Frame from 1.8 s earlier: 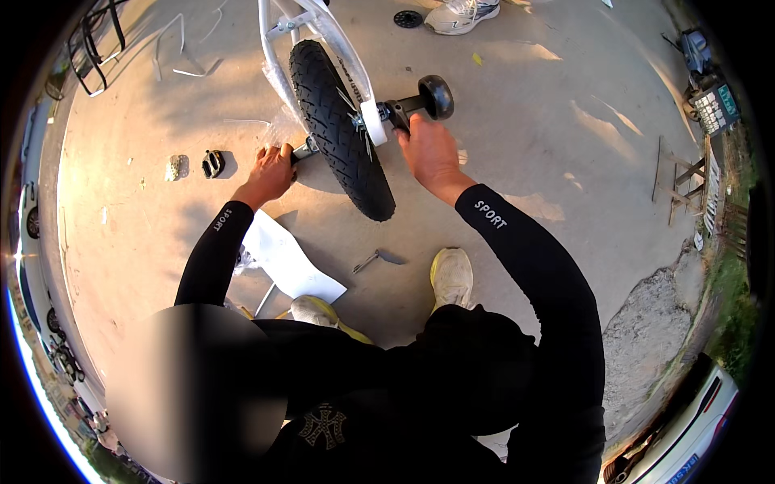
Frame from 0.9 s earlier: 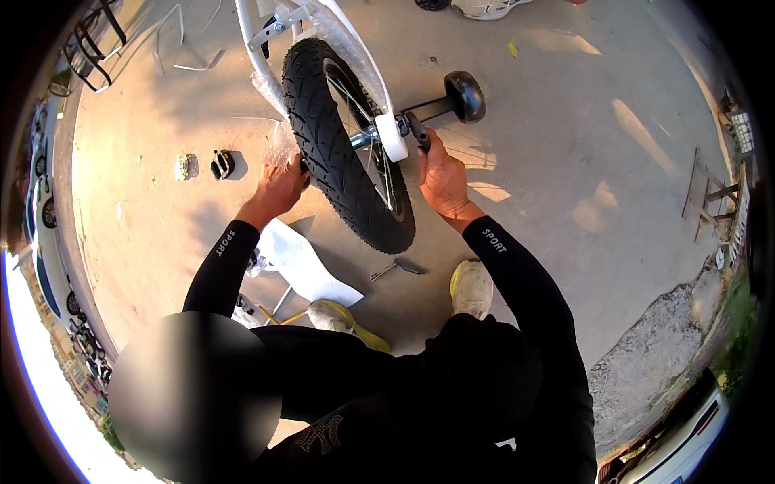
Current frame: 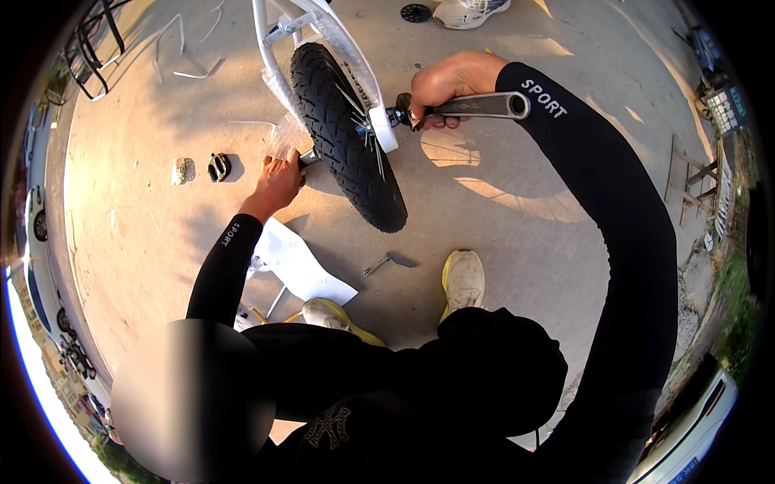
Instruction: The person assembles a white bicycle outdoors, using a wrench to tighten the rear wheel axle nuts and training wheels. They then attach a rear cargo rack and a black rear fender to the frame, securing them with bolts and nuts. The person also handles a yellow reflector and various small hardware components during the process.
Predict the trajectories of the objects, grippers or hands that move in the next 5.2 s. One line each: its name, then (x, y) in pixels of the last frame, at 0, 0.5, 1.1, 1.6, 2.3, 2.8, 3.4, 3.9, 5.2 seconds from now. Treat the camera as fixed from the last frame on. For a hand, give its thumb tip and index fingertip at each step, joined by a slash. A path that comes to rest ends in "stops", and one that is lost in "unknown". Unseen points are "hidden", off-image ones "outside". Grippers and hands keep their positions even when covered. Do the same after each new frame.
adjustable wrench: (465, 106) (442, 78) (469, 140) (421, 152) (454, 77) (441, 89) (453, 114) (422, 150) (429, 144)
white children's bicycle: (311, 51) (317, 54) (330, 52) (321, 49) stops
right hand: (415, 114)/(426, 126) (406, 104)/(419, 117) (429, 130)/(440, 131) (421, 171)/(426, 144) (414, 97)/(429, 107) (412, 110)/(425, 118) (427, 125)/(434, 128) (420, 170)/(426, 142) (428, 152)/(435, 148)

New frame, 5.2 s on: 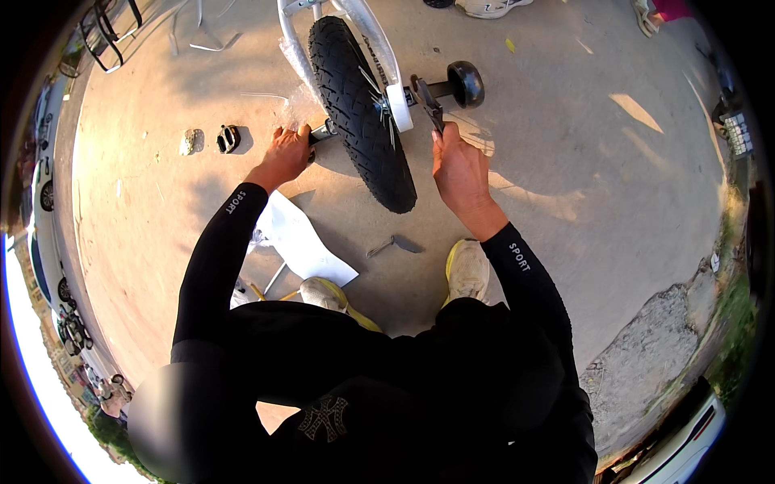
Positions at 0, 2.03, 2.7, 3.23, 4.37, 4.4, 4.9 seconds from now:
adjustable wrench: (440, 126) (483, 183) (483, 178) (454, 124) (480, 183) (479, 184) (475, 191)
left hand: (310, 148)/(303, 136) (304, 142)/(299, 132) (308, 146)/(301, 134) (309, 147)/(303, 132) (319, 132)/(319, 125) stops
right hand: (437, 134)/(445, 130) (476, 183)/(480, 192) (478, 180)/(482, 187) (446, 129)/(455, 133) (473, 185)/(483, 189) (475, 187)/(486, 190) (463, 192)/(475, 193)

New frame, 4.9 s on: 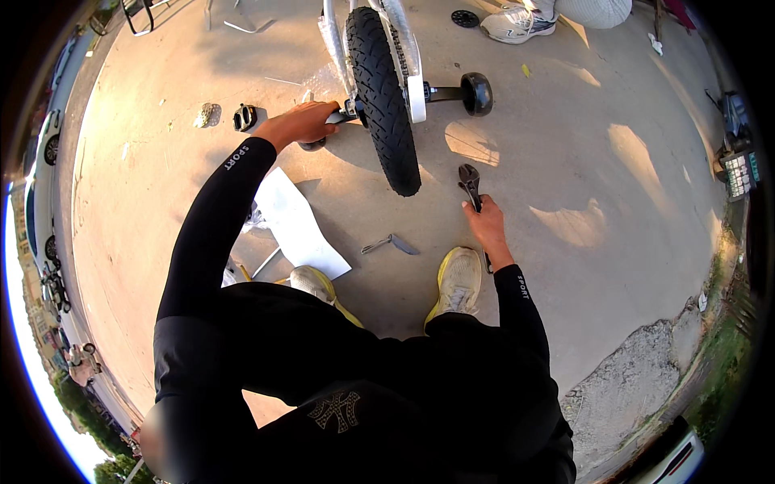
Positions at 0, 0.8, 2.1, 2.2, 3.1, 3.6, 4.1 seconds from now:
adjustable wrench: (477, 203) (446, 133) (485, 139) (481, 133) (445, 126) (446, 131) (454, 160)
white children's bicycle: (366, 24) (360, 25) (368, 23) (364, 22) (365, 19) (370, 10) (369, 9)
left hand: (337, 128)/(337, 115) (351, 138)/(354, 122) (360, 95)/(366, 92) (354, 94)/(361, 92) (356, 79)/(369, 78) (363, 76)/(378, 77) (362, 100)/(365, 106)
right hand: (465, 202)/(476, 206) (442, 136)/(449, 121) (444, 116)/(450, 124) (437, 112)/(447, 123) (439, 132)/(448, 122) (440, 136)/(448, 126) (440, 146)/(455, 141)

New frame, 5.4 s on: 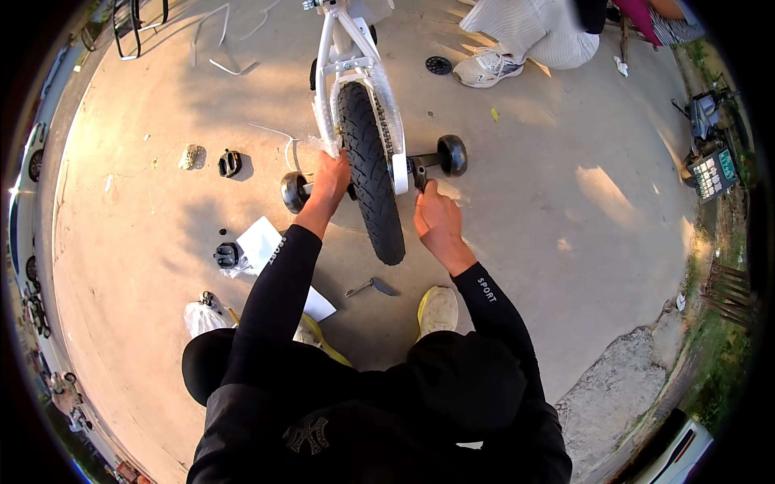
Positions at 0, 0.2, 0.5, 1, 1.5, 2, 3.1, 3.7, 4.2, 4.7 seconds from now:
adjustable wrench: (423, 185) (417, 193) (428, 217) (465, 197) (482, 198) (433, 202) (452, 268) (476, 231) (425, 200) (428, 207)
white children's bicycle: (349, 73) (346, 61) (347, 59) (367, 53) (352, 75) (362, 80) (374, 55) (368, 72) (353, 76) (358, 69)
left hand: (344, 154)/(344, 153) (339, 154)/(336, 153) (349, 157)/(342, 161) (366, 160)/(354, 154) (350, 166)/(342, 163) (355, 169)/(355, 163) (372, 161)/(356, 160) (357, 164)/(353, 161) (346, 166)/(346, 165) (356, 159)/(348, 156)
right hand: (418, 193)/(427, 192) (409, 194)/(419, 190) (419, 209)/(427, 193) (428, 184)/(438, 192) (440, 169)/(454, 177) (426, 210)/(434, 198) (418, 218)/(419, 217) (456, 209)/(464, 207) (419, 207)/(426, 198) (417, 202)/(423, 189)

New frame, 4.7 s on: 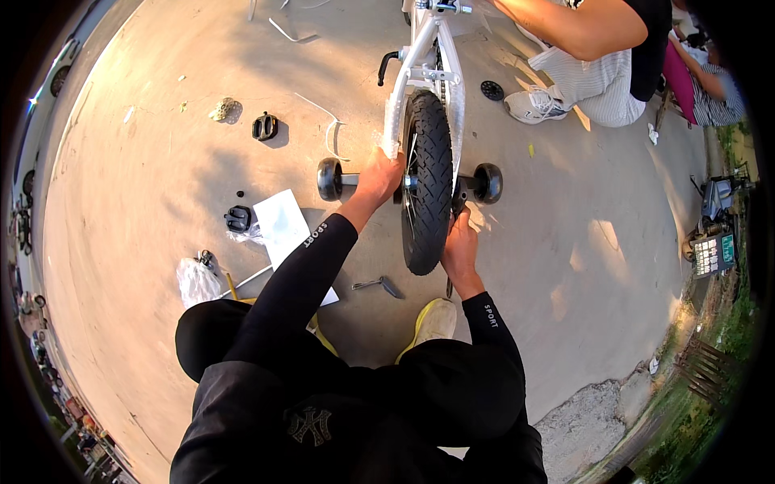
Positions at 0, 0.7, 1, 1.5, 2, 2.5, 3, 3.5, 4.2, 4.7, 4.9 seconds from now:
adjustable wrench: (457, 224) (463, 294) (500, 279) (492, 239) (454, 229) (446, 218) (446, 218) (437, 229) (472, 299) (488, 301) (493, 300)
white children's bicycle: (426, 75) (439, 77) (439, 79) (425, 84) (416, 80) (419, 69) (420, 65) (404, 66) (445, 61) stops
left hand: (401, 159)/(392, 155) (412, 161)/(400, 160) (415, 163)/(400, 158) (399, 158)/(388, 153) (390, 153)/(383, 154) (393, 156)/(382, 158) (394, 158)/(388, 156) (375, 157)/(378, 164) (416, 173)/(403, 152) stops
right hand: (448, 216)/(456, 205) (447, 248)/(447, 237) (472, 238)/(473, 242) (482, 229)/(490, 239) (449, 237)/(454, 239) (439, 222)/(443, 220) (439, 227)/(443, 229) (442, 237)/(433, 251) (470, 259)/(464, 263) (482, 253)/(477, 271) (488, 239)/(483, 270)

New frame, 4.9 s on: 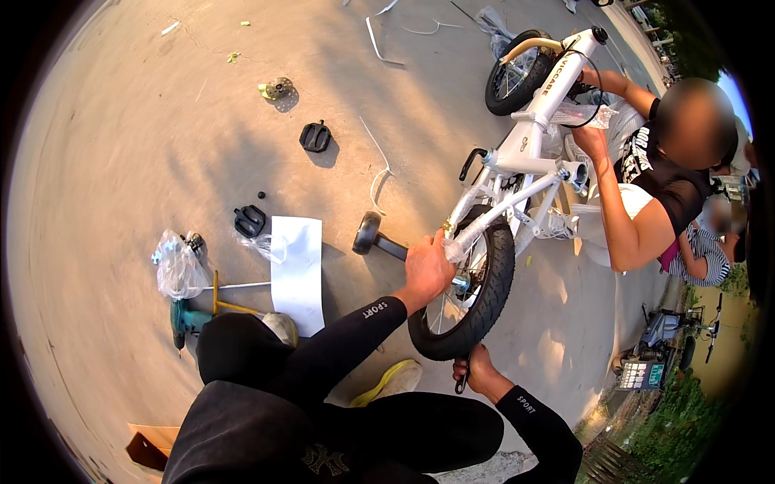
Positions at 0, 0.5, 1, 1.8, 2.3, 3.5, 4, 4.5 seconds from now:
adjustable wrench: (463, 378) (478, 368) (486, 369) (453, 355) (462, 336) stops
white children's bicycle: (515, 175) (515, 180) (510, 182) (514, 182) (516, 179) (511, 177) (493, 168) (484, 154)
left hand: (447, 258)/(440, 235) (450, 255)/(442, 232) (455, 253)/(449, 239) (458, 253)/(449, 234) (455, 246)/(443, 226) (439, 246)/(429, 235) (396, 219)/(386, 211) (386, 209)/(372, 199)
right hand: (475, 330)/(464, 352) (486, 324)/(479, 351) (493, 321)/(486, 343) (457, 365)/(467, 374) (537, 309)/(544, 296) (475, 256)/(504, 236) (470, 249)/(491, 221) (474, 256)/(482, 218)

